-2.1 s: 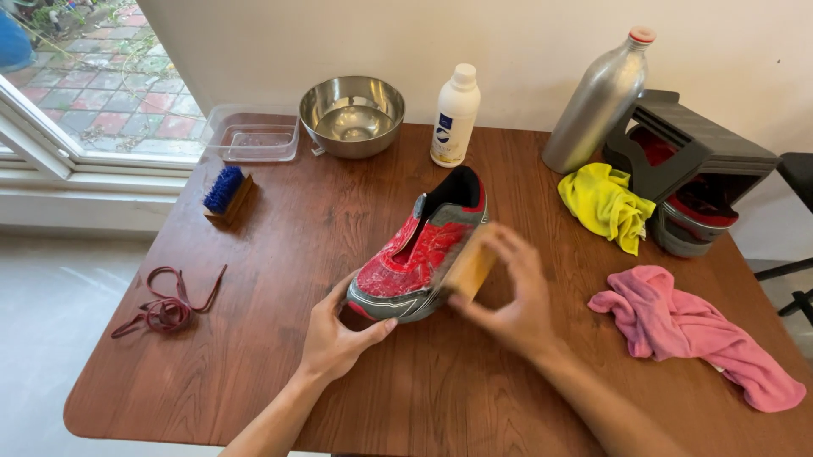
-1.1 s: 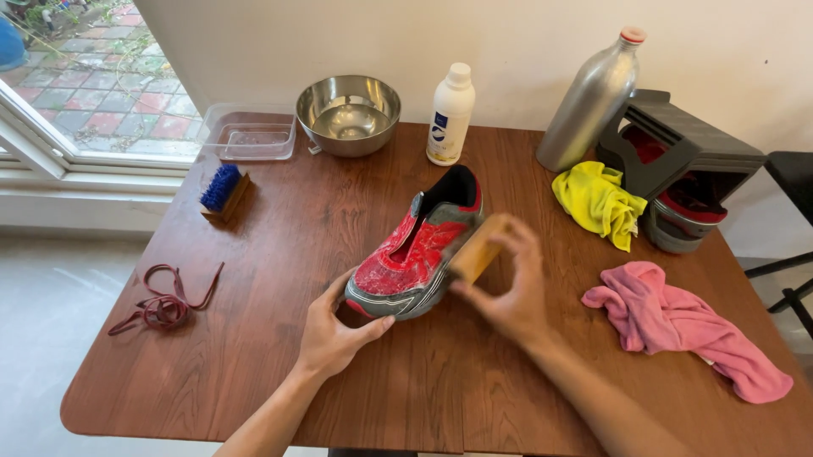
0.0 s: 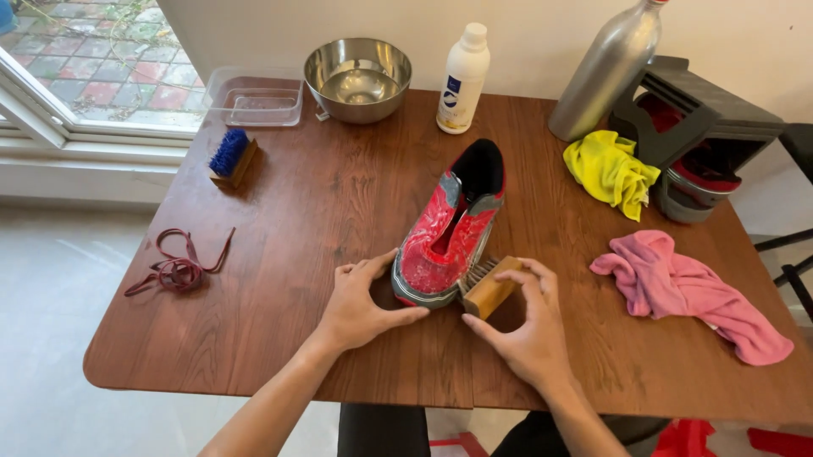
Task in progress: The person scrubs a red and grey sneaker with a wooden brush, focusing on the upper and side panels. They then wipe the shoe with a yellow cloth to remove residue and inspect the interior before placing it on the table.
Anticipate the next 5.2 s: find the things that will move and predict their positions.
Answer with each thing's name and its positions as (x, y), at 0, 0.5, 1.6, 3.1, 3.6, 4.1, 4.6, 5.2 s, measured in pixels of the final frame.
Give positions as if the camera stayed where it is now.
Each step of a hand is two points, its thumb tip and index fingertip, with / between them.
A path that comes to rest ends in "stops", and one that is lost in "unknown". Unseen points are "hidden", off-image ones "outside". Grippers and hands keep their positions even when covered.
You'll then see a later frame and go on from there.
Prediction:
red and grey sneaker: (450, 226) (450, 225) (481, 237) (480, 218) stops
wooden brush with brown bristles: (489, 286) (453, 311) (586, 306) (570, 224) (567, 203) (536, 219) (541, 212) (566, 200)
left hand: (424, 314)/(396, 250) (409, 307)/(395, 251) (466, 335)/(464, 300) (428, 228)/(420, 226) (415, 242)/(417, 221) (420, 245)/(422, 228) stops
right hand: (469, 319)/(498, 282) (429, 352)/(462, 304) (562, 331)/(605, 299) (544, 259)/(580, 218) (544, 234)/(578, 198) (517, 254)/(551, 226) (525, 250)/(563, 226) (533, 230)/(588, 224)

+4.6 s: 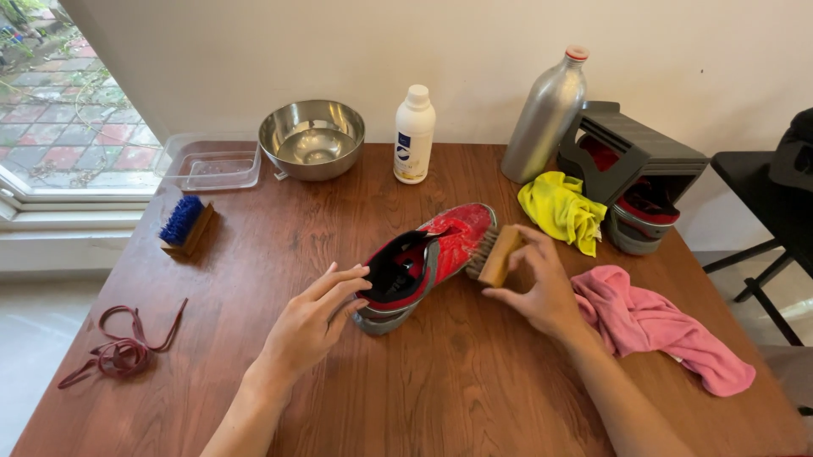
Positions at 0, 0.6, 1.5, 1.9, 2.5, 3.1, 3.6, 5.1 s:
red and grey sneaker: (426, 264) (424, 269) (413, 270) (410, 268) (411, 267) (409, 264) (396, 271) (414, 268)
wooden brush with brown bristles: (494, 256) (516, 243) (451, 289) (465, 256) (487, 223) (480, 225) (408, 234) (406, 331)
right hand: (483, 295)/(516, 269) (489, 274)/(540, 265) (434, 329)/(483, 300) (449, 294)/(497, 264) (475, 259)/(512, 237) (478, 266)/(511, 232) (440, 269)/(434, 224) (394, 375)/(436, 340)

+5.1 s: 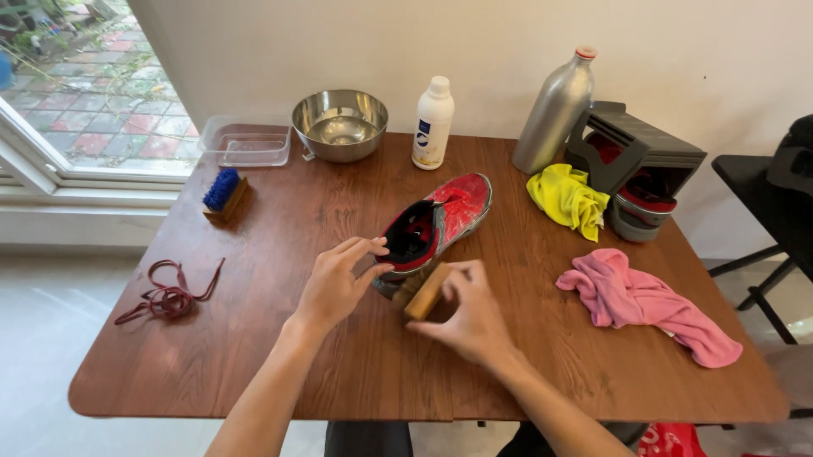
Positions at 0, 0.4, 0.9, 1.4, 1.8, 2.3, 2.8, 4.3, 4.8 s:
red and grey sneaker: (434, 230) (427, 224) (411, 225) (375, 224) (371, 225) (360, 232) (341, 237) (326, 277) (382, 253)
wooden brush with brown bristles: (423, 291) (405, 304) (446, 273) (414, 300) (404, 316) (444, 284) (423, 297) (421, 303) (493, 268)
left hand: (388, 264)/(386, 255) (389, 269)/(384, 258) (382, 268)/(379, 265) (400, 274)/(387, 282) (403, 274)/(396, 280) (408, 273)/(400, 277) (414, 269)/(410, 267) (436, 240)/(426, 237) (476, 223)/(469, 220)
right hand: (411, 329)/(450, 300) (391, 344)/(431, 313) (425, 305)/(469, 287) (394, 341)/(440, 319) (391, 360)/(434, 332) (429, 317)/(469, 304) (406, 334)/(451, 313) (397, 339)/(445, 325) (466, 294)/(517, 289)

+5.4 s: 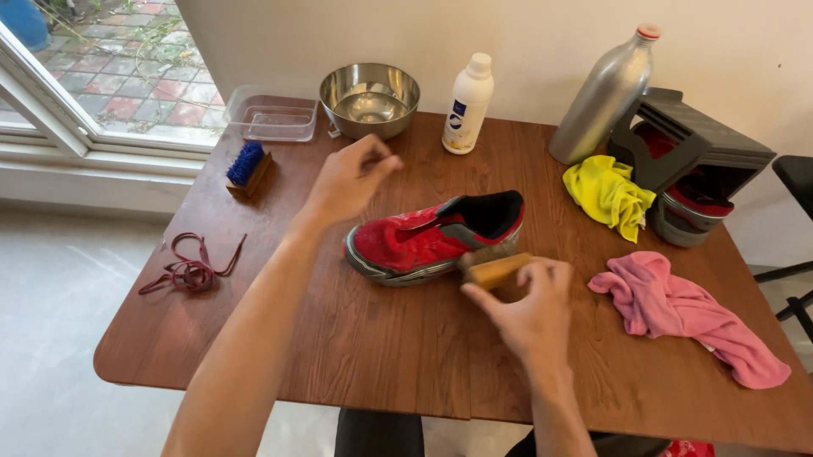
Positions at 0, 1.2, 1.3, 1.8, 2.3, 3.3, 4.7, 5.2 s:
red and grey sneaker: (434, 241) (434, 241) (434, 241) (434, 241) (434, 241) (429, 232) (436, 239) (457, 254)
wooden brush with brown bristles: (495, 267) (342, 60) (331, 63) (296, 143) (296, 180) (297, 186) stops
yellow cloth: (607, 194) (607, 194) (607, 194) (607, 194) (607, 194) (558, 217) (492, 279) (550, 272)
left hand: (399, 163)/(394, 161) (342, 190)/(339, 201) (343, 189)/(339, 202) (312, 156)/(279, 141) (305, 200)/(273, 156) (534, 207)/(508, 216) (508, 209)/(505, 213) (513, 226)/(500, 219)
right hand: (466, 293)/(523, 288) (335, 81)/(361, 43) (325, 89)/(346, 45) (297, 170)/(298, 122) (521, 142)/(532, 118) (554, 206)/(584, 171) (494, 249)/(513, 235) (550, 250)/(554, 233)

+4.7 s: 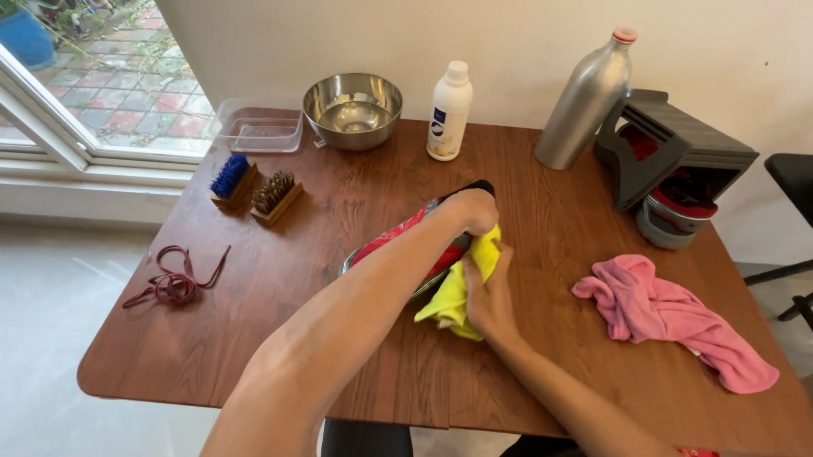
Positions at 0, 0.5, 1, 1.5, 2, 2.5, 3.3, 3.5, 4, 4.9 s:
red and grey sneaker: (419, 248) (435, 263) (446, 276) (447, 275) (448, 272) (443, 269) (398, 251) (360, 231) (411, 253) (414, 257)
yellow cloth: (462, 289) (524, 281) (501, 263) (513, 306) (502, 387) (562, 347) (459, 256) (399, 247) (517, 281) (536, 262)
left hand: (487, 217)/(485, 221) (484, 236)/(473, 228) (489, 227)/(484, 228) (479, 218)/(475, 230) (472, 220)/(470, 233) (441, 214)/(426, 218) (342, 219)/(347, 207) (341, 219)/(343, 195) (341, 219)/(338, 199) (337, 255)/(341, 231)
right hand: (465, 259)/(486, 244) (524, 258)/(530, 241) (489, 233)/(487, 229) (516, 284)/(520, 242) (475, 373)/(446, 333) (556, 323)/(545, 293) (470, 275)/(449, 235) (420, 254)/(369, 246) (541, 295)/(496, 279) (547, 273)/(514, 235)

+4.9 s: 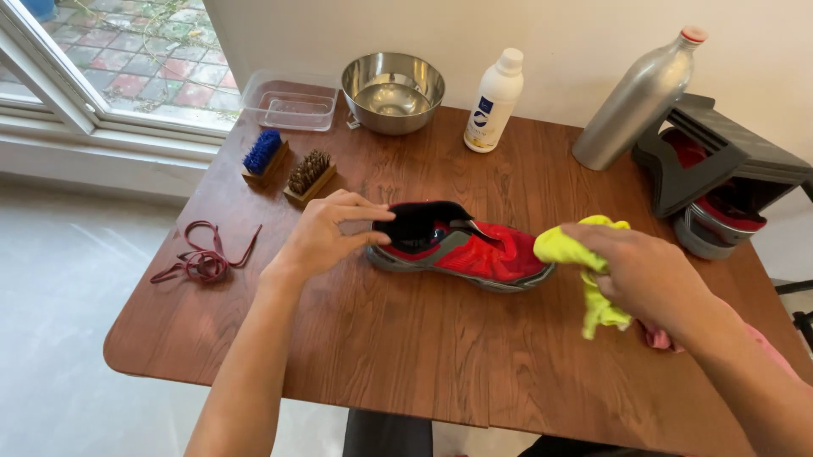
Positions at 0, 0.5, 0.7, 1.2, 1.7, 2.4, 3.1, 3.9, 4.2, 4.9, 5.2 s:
red and grey sneaker: (460, 249) (445, 255) (446, 254) (444, 255) (455, 249) (411, 288) (453, 295) (455, 291) (467, 296) (485, 302) (476, 297)
yellow cloth: (589, 263) (520, 253) (509, 242) (504, 313) (494, 332) (506, 383) (563, 380) (545, 284) (554, 261) (545, 245) (539, 265)
left hand: (387, 241)/(393, 217) (390, 296)/(393, 281) (401, 295)/(393, 284) (422, 314)/(411, 312) (471, 313)/(453, 305) (541, 281)/(516, 276) (492, 280)/(489, 268) (464, 248)/(469, 245) (494, 258)/(501, 253) (512, 262)/(510, 257) (490, 235)/(497, 233)
right hand: (599, 275)/(566, 233) (524, 236)/(529, 199) (508, 233)/(515, 195) (506, 284)/(505, 283) (491, 306)/(485, 295) (518, 363)/(534, 312) (577, 352)/(573, 313) (548, 297)/(530, 259) (559, 273)/(536, 242) (556, 245)/(546, 208) (538, 287)/(550, 257)

